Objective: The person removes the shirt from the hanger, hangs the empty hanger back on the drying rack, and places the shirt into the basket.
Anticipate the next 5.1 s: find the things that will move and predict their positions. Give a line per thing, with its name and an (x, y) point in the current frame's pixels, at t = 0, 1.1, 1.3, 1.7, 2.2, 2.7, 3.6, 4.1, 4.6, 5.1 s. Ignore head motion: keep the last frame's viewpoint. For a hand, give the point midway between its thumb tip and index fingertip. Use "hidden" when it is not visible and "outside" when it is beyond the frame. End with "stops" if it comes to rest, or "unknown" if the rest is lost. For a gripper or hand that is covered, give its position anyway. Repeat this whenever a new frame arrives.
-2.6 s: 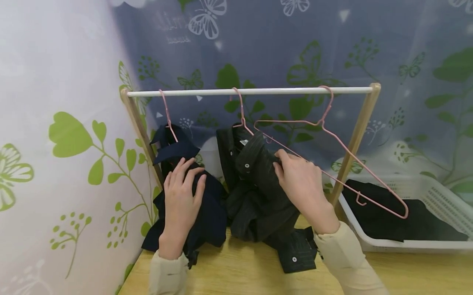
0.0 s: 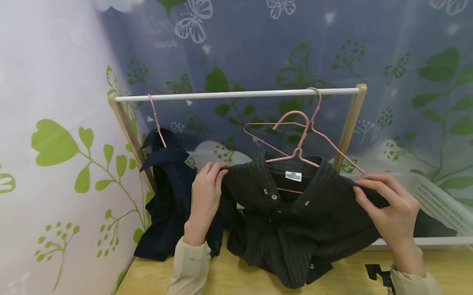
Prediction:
dark gray pinstriped shirt: (292, 217) (290, 232) (289, 233) (289, 232) (281, 236) stops
pink wire hanger: (294, 174) (285, 194) (286, 195) (285, 195) (262, 199) (244, 196) (260, 198) (268, 200) (263, 198) (254, 197)
left hand: (229, 167) (227, 193) (229, 196) (231, 194) (244, 193) (228, 189) (241, 195) (245, 198) (242, 196) (236, 195)
right hand: (350, 181) (334, 198) (333, 199) (331, 200) (309, 208) (342, 187) (340, 188) (352, 188) (340, 188) (340, 193)

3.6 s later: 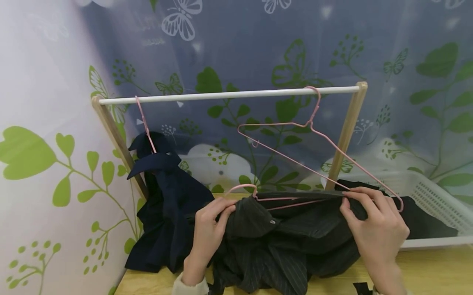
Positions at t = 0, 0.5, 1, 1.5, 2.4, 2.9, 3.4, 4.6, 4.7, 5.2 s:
dark gray pinstriped shirt: (282, 244) (285, 245) (283, 245) (282, 244) (278, 243) (279, 242) (276, 240) (272, 240) stops
pink wire hanger: (258, 204) (266, 206) (261, 204) (251, 203) (241, 201) (239, 201) (240, 204) (254, 203) (249, 205) (238, 206)
left hand: (237, 202) (242, 205) (239, 203) (232, 202) (224, 199) (223, 199) (224, 200) (228, 200) (227, 200) (217, 202)
right hand: (341, 192) (354, 191) (341, 191) (340, 196) (326, 202) (331, 192) (321, 199) (331, 200) (326, 202) (344, 196)

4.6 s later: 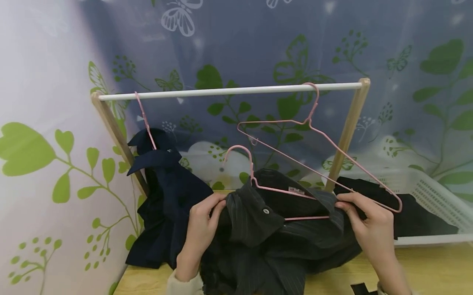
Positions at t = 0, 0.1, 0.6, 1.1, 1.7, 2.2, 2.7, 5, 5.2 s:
dark gray pinstriped shirt: (272, 238) (272, 238) (272, 239) (266, 237) (264, 239) (260, 242) (267, 250) (257, 248) (256, 250)
pink wire hanger: (255, 201) (250, 202) (238, 203) (228, 197) (219, 197) (221, 194) (264, 206) hidden (345, 161)
left hand: (229, 198) (228, 197) (217, 200) (210, 198) (207, 196) (207, 194) (237, 200) (219, 196) (223, 197)
right hand: (332, 198) (326, 200) (345, 194) (342, 198) (330, 198) (335, 189) (312, 202) unknown

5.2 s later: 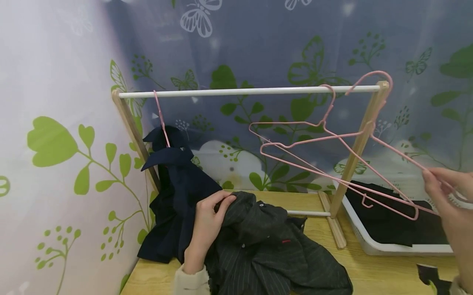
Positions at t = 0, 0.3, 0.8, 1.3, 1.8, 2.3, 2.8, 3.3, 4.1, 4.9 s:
dark gray pinstriped shirt: (268, 249) (270, 249) (272, 250) (272, 250) (271, 253) (266, 256) (270, 261) (272, 261) (289, 251) (357, 233)
pink wire hanger: (361, 164) (323, 145) (284, 146) (281, 146) (277, 150) stops
left hand: (235, 195) (236, 196) (243, 199) (247, 200) (286, 225) (294, 272) (255, 252) (259, 258) (282, 228) (333, 217)
right hand: (414, 167) (374, 147) (317, 147) (312, 156) (293, 207) (280, 242) (291, 261) (281, 257) (295, 234) (359, 215)

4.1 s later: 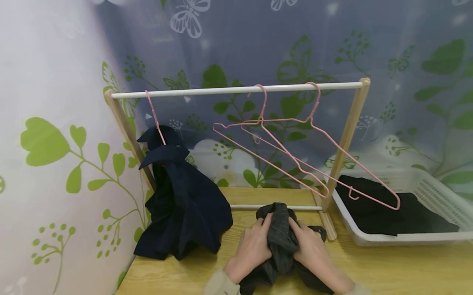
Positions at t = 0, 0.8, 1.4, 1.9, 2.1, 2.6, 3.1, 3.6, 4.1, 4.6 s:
dark gray pinstriped shirt: (281, 244) (346, 225) (388, 211) (394, 205) (393, 211) (393, 209) (387, 207) (385, 208) (386, 209) (395, 206)
left hand: (274, 223) (322, 210) (356, 201) (379, 200) (377, 208) (372, 204) (334, 218) (318, 236) (321, 247) (342, 213)
right hand: (287, 228) (346, 208) (389, 199) (404, 190) (400, 201) (383, 195) (340, 225) (342, 222) (344, 219) (352, 214)

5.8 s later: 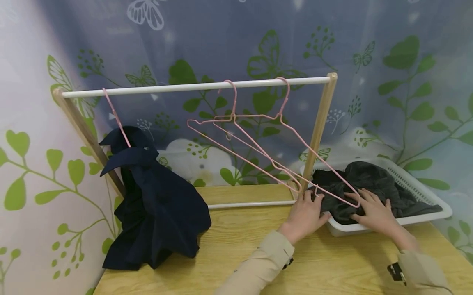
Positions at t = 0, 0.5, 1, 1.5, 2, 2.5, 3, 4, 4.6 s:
dark gray pinstriped shirt: (370, 192) (373, 192) (372, 191) (365, 201) stops
navy blue shirt: (154, 202) (154, 202) (154, 202) (154, 202) (154, 202) (154, 202) (154, 203) (166, 193) (185, 193)
pink wire hanger: (129, 144) (129, 144) (129, 144) (129, 144) (129, 144) (129, 144) (129, 144) (140, 139) (168, 140)
left hand: (321, 201) (340, 209) (336, 222) (317, 208) (264, 199) (203, 177) (140, 173) (126, 175) (118, 160)
right hand: (341, 201) (341, 194) (335, 199) (322, 202) (278, 211) (219, 195) (164, 179) (182, 160) (222, 164)

